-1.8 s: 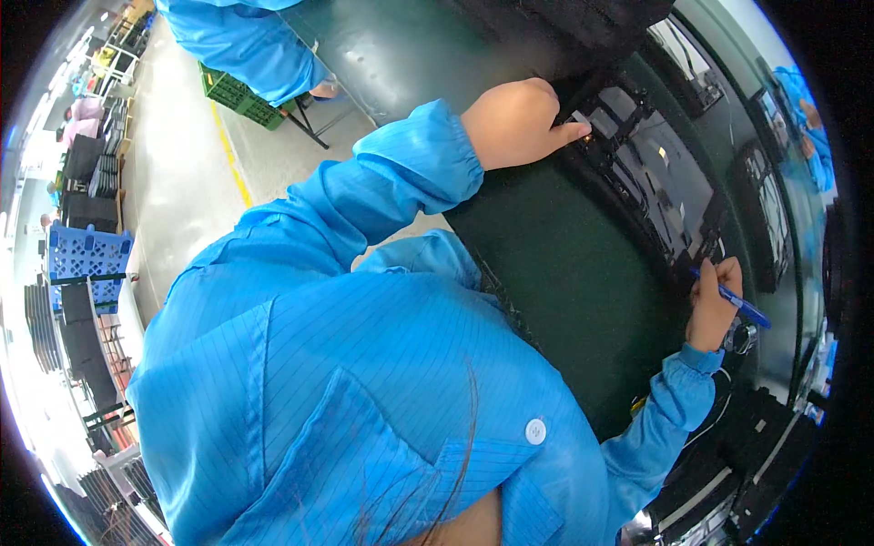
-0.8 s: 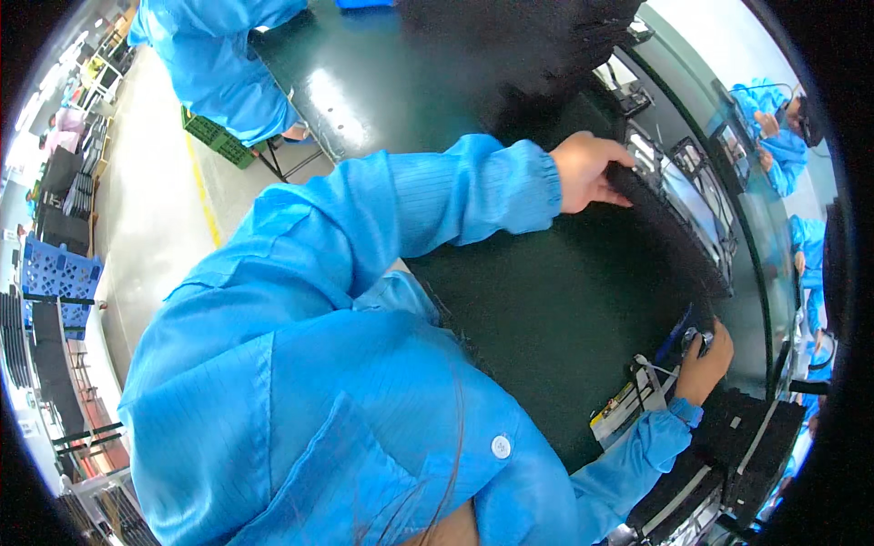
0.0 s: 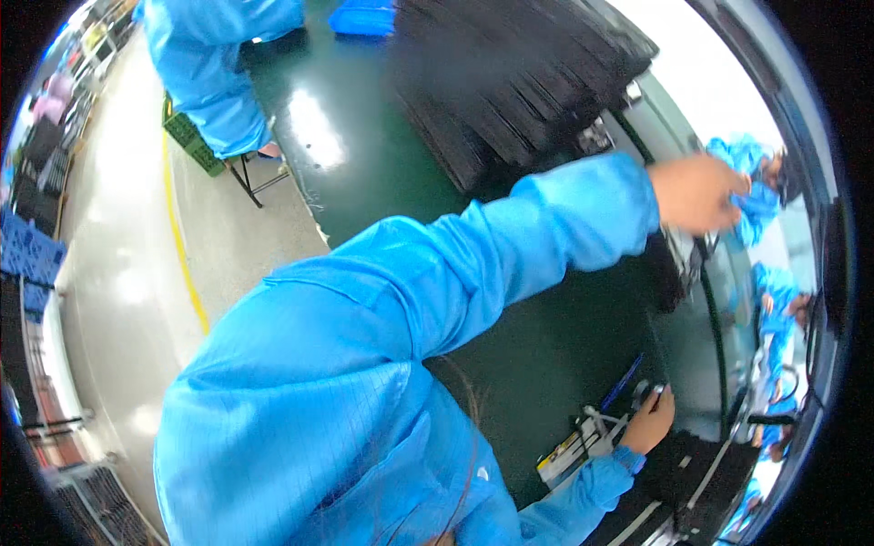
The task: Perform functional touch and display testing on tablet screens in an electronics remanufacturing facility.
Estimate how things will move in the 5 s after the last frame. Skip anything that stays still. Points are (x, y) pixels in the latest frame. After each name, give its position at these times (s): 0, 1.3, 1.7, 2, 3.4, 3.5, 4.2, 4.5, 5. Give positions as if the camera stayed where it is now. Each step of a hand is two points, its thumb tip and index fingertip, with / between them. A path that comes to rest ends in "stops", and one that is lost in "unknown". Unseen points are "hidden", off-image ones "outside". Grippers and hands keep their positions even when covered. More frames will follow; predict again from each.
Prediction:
black tablet with exposed back: hidden outside (696, 246) (595, 349) (545, 379) (548, 381) (530, 347) (509, 352) (543, 334)
clear protective film: hidden hidden hidden hidden hidden hidden (530, 347) (509, 352) (543, 334)
test cables with plugs: (598, 419) (598, 419) (598, 419) hidden hidden hidden (609, 453) (598, 435) (598, 428)
left hand: (730, 227)/(731, 203) outside (623, 68)/(670, 94) (562, 262)/(561, 269) (513, 380)/(519, 375) (514, 386)/(520, 380) (497, 271)/(506, 266) (494, 284)/(475, 282) (507, 457)/(522, 455)
right hand: (655, 392)/(665, 387) (721, 68)/(695, 48) (712, 420)/(712, 387) (635, 435)/(647, 404) (557, 445)/(617, 402) (559, 449)/(602, 405) (623, 434)/(628, 425) (603, 443)/(606, 436) (604, 463)/(618, 450)

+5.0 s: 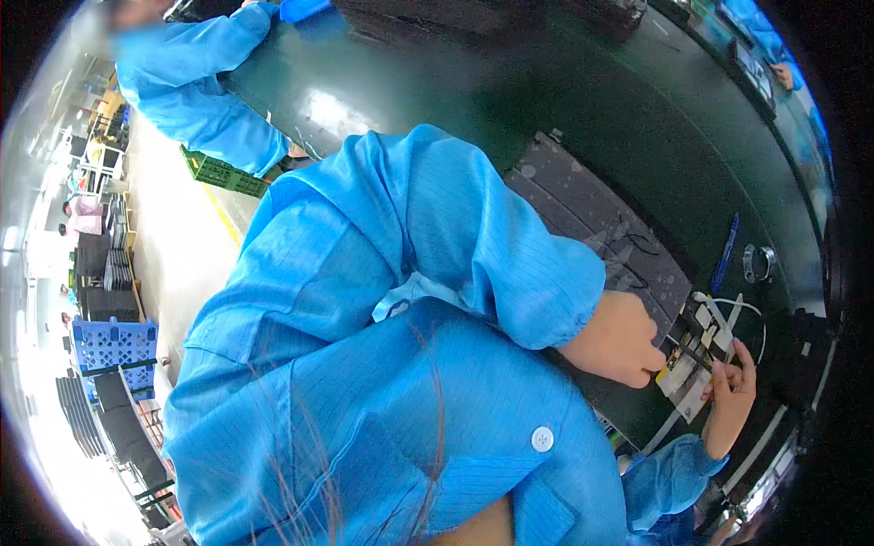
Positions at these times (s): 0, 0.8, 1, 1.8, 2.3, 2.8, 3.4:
left hand: (616, 374)/(632, 369) (699, 363)/(707, 348) (682, 347)/(683, 334) (667, 330)/(662, 322) (666, 332)/(661, 324) (673, 334)/(670, 321) (681, 277)/(691, 253)
right hand: (721, 362)/(733, 344) (709, 353)/(715, 341) (698, 341)/(704, 334) (689, 341)/(697, 340) (689, 343)/(696, 348) (689, 342)/(697, 348) (708, 326)/(715, 306)

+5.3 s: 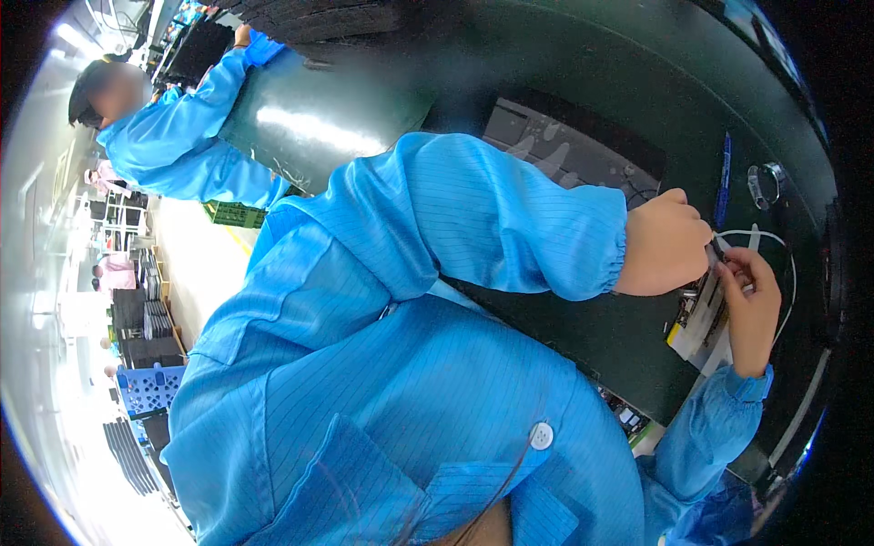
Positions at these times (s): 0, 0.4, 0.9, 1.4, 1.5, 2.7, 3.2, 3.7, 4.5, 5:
black tablet with exposed back: (574, 161) (574, 161) (574, 161) (560, 182) (557, 182) (601, 162) (606, 162) (606, 161) (611, 171) (589, 184)
clear protective film: (574, 161) (574, 161) (574, 161) (560, 182) (557, 182) (601, 162) (606, 162) (606, 161) (610, 166) (549, 173)
test cables with plugs: (720, 254) (722, 254) (700, 257) stops
right hand: (726, 272)/(732, 253) (714, 282)/(730, 241) (756, 280)/(758, 271) (750, 267)/(750, 271) (749, 263)/(749, 268) (505, 249)/(553, 242) (512, 213)/(553, 216) (540, 67)/(557, 48) (540, 46)/(541, 26) (473, 125)/(453, 96)

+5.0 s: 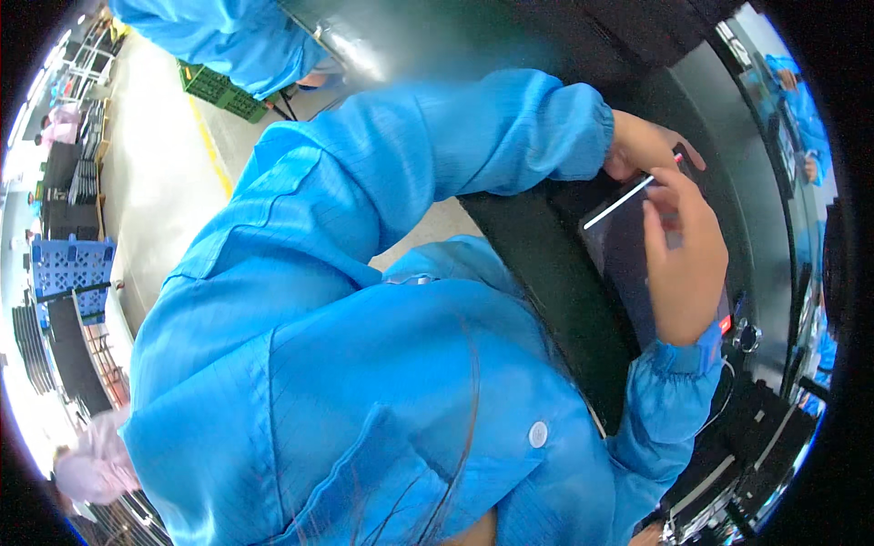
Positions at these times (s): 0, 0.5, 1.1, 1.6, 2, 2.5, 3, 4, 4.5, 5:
black tablet with exposed back: (642, 259) (651, 262) (651, 262) (649, 255) (655, 270) (651, 270) (665, 261) (658, 249) stops
clear protective film: (649, 259) (703, 319) (721, 316) (668, 292) (655, 270) (657, 270) (699, 301) (687, 335) (684, 319) (644, 280)
left hand: (680, 197)/(694, 169) (659, 188)/(687, 169) (664, 172)/(672, 145) (676, 138)/(672, 151) (678, 211)/(690, 188) (695, 192)/(689, 181) (691, 123)/(681, 165) (677, 116)/(671, 155) (680, 120)/(672, 158) (671, 112)/(667, 155)
right hand: (656, 210)/(663, 176) (727, 337)/(738, 296) (785, 320)/(766, 286) (669, 391)/(671, 380) (713, 312)/(728, 299) (680, 257)/(686, 240) (783, 288)/(758, 312) (768, 352)/(754, 364) (751, 372)/(743, 355) (603, 370)/(607, 316)

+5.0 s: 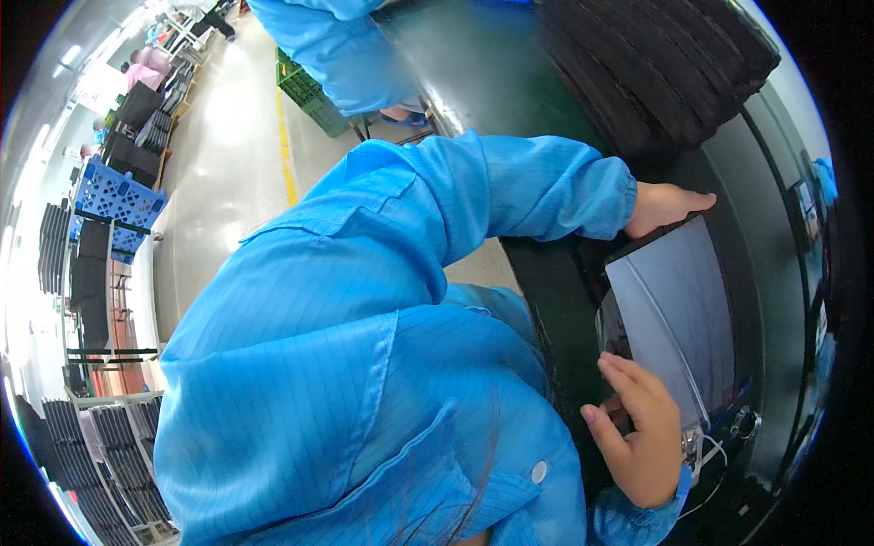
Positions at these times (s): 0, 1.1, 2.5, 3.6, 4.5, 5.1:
clear protective film: (649, 334) (671, 323) stops
left hand: (704, 198)/(694, 238) (708, 192)/(703, 236) (700, 197)/(695, 238) (702, 180)/(703, 223) (698, 175)/(703, 226) (700, 185)/(700, 235)
right hand: (595, 415)/(609, 363) (667, 433)/(745, 394) (693, 458)/(703, 452) (688, 443)/(694, 438) (685, 443)/(693, 436) (703, 500)/(712, 492)

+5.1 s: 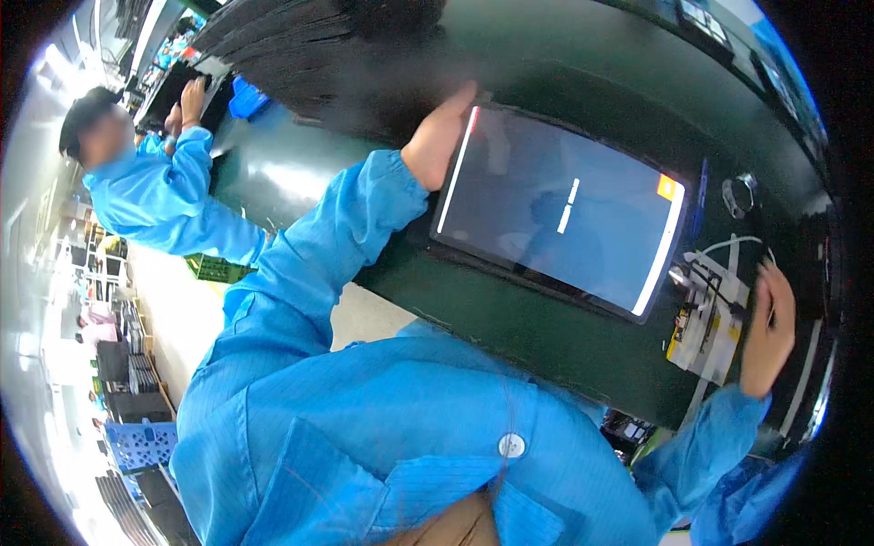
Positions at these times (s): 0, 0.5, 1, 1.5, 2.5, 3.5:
right hand: (760, 286)/(761, 270) (774, 346)/(782, 335) (718, 267)/(721, 245) (675, 267)/(680, 246) (679, 256)/(675, 260) (669, 255)/(668, 257)

